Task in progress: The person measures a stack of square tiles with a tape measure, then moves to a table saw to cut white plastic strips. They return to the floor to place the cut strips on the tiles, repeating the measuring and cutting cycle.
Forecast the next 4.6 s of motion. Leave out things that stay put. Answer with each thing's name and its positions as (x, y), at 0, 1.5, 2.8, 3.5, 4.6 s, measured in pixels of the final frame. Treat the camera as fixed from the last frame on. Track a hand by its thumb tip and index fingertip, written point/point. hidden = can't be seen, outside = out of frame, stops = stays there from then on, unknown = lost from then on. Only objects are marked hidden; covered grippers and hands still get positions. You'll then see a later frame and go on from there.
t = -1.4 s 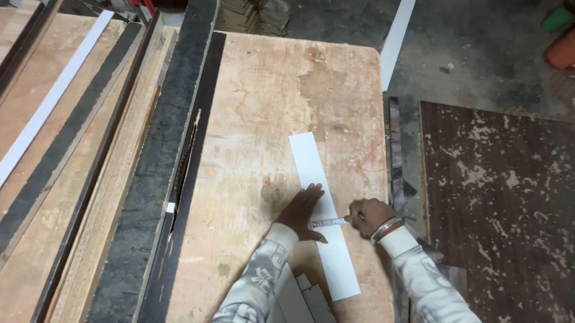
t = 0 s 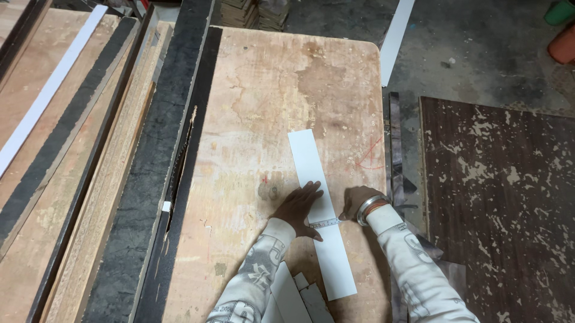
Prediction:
tape measure: (347, 216) outside outside outside outside
small white rectangular piece: hidden (223, 317) outside stops
left hand: (319, 241)/(321, 190) (228, 316)/(223, 308) outside/(218, 321) outside outside
right hand: (344, 222)/(352, 212) outside outside outside outside

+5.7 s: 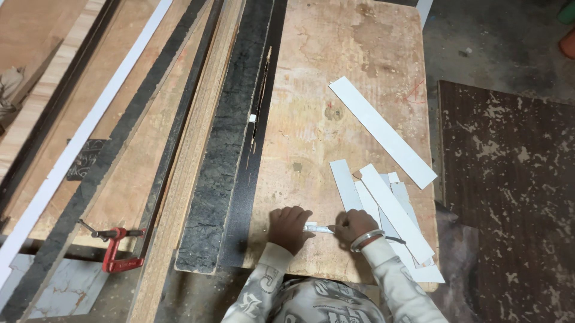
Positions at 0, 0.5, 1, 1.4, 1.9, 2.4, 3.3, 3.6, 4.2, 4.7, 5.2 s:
small white rectangular piece: (310, 225) (309, 225) (309, 226) (309, 225) (292, 226) (287, 234) (290, 228) (291, 228) (292, 224) stops
left hand: (314, 237)/(308, 213) (305, 232)/(302, 223) (304, 231)/(303, 222) (305, 230)/(303, 222) (293, 231)/(288, 223) (288, 243)/(281, 229) (290, 235)/(285, 223) (290, 235)/(285, 223) (292, 231)/(285, 220) stops

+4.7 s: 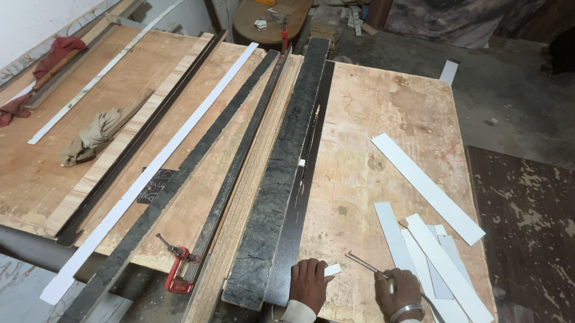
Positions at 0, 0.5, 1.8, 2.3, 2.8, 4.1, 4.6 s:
small white rectangular piece: (332, 270) (332, 269) (333, 269) (333, 269) (333, 268) (319, 254) (265, 225)
left hand: (331, 278)/(324, 266) (330, 278)/(324, 265) (331, 279)/(325, 265) (331, 278)/(325, 264) (331, 277)/(326, 264) (318, 264)/(311, 253) (266, 236)/(259, 227)

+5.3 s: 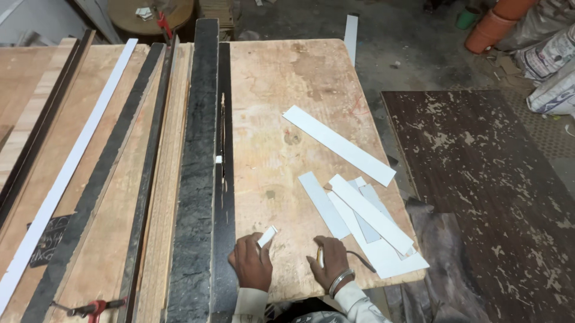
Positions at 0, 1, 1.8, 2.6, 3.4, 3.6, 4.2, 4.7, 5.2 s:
tape measure: (321, 256) (323, 262) (328, 265) (328, 263) (312, 283) (306, 280) (314, 292) (319, 286) (318, 289)
white strip with notched corner: (370, 214) (370, 214) (360, 209) (301, 216) (283, 223) (283, 223) (291, 220) stops
small white rectangular piece: (267, 236) (302, 248) stops
left hand: (268, 245)/(260, 236) (300, 255)/(294, 244) (303, 254)/(293, 242) (283, 246)/(274, 241) (302, 273)/(299, 268) (290, 265)/(286, 266) (264, 247)/(262, 245) (268, 248)/(265, 243) (262, 252)/(264, 246)
right hand: (310, 258)/(317, 238) (312, 264)/(318, 243) (360, 226)/(375, 212) (314, 239)/(317, 227) (310, 294)/(303, 261) (310, 288)/(296, 259) (311, 294)/(304, 278) stops

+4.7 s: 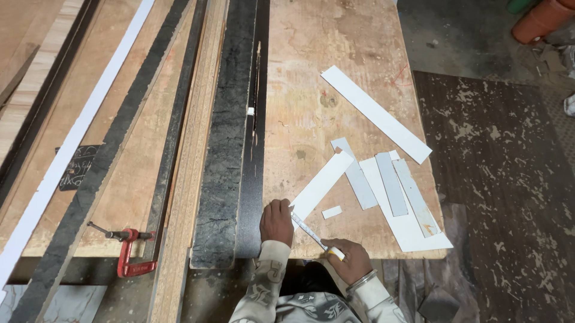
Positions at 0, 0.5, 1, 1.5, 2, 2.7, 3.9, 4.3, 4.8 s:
tape measure: (334, 253) (334, 255) (360, 233) (378, 210) (372, 205) (371, 205) (331, 251) (333, 255) (339, 252)
left hand: (287, 210)/(286, 204) (281, 213)/(284, 207) (285, 212)/(277, 199) (326, 227)/(317, 212) (319, 222)/(314, 213) (313, 219)/(313, 212) (287, 224)/(280, 208) (289, 226)/(282, 209) (292, 225)/(284, 210)
right hand: (329, 255)/(323, 243) (328, 257)/(323, 243) (361, 239)/(346, 224) (379, 217)/(362, 209) (373, 212)/(357, 206) (369, 212)/(356, 206) (324, 252)/(322, 238) (325, 256)/(323, 246) (332, 252)/(327, 242)

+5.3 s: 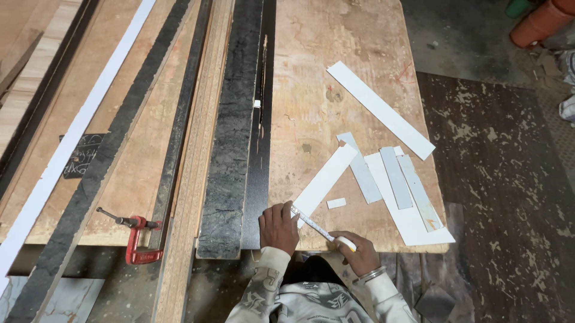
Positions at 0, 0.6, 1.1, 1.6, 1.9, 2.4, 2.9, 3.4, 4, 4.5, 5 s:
tape measure: (345, 243) (344, 244) (340, 247) (371, 251) (379, 250) (367, 236) (366, 227) (366, 228) (375, 231) hidden hidden
white strip with notched corner: (323, 181) (322, 183) (327, 197) (320, 198) (316, 194) (310, 191) (296, 190) (300, 187) (300, 189) (302, 197) (303, 199)
left hand: (296, 219)/(290, 202) (295, 217)/(288, 201) (296, 223)/(283, 206) (320, 238)/(301, 210) (312, 232)/(296, 208) (299, 229)/(286, 201) (275, 223)/(263, 196) (271, 216)/(266, 195) (273, 218)/(268, 195) (278, 228)/(267, 202) (283, 221)/(269, 201)
right hand: (339, 243)/(331, 236) (338, 243)/(331, 235) (331, 244)/(333, 232) (362, 250)/(362, 235) (369, 249)/(369, 234) (359, 237)/(360, 217) (352, 232)/(363, 210) (354, 232)/(370, 214) (328, 189)/(335, 173) (262, 131)/(264, 111) (264, 134)/(265, 121)

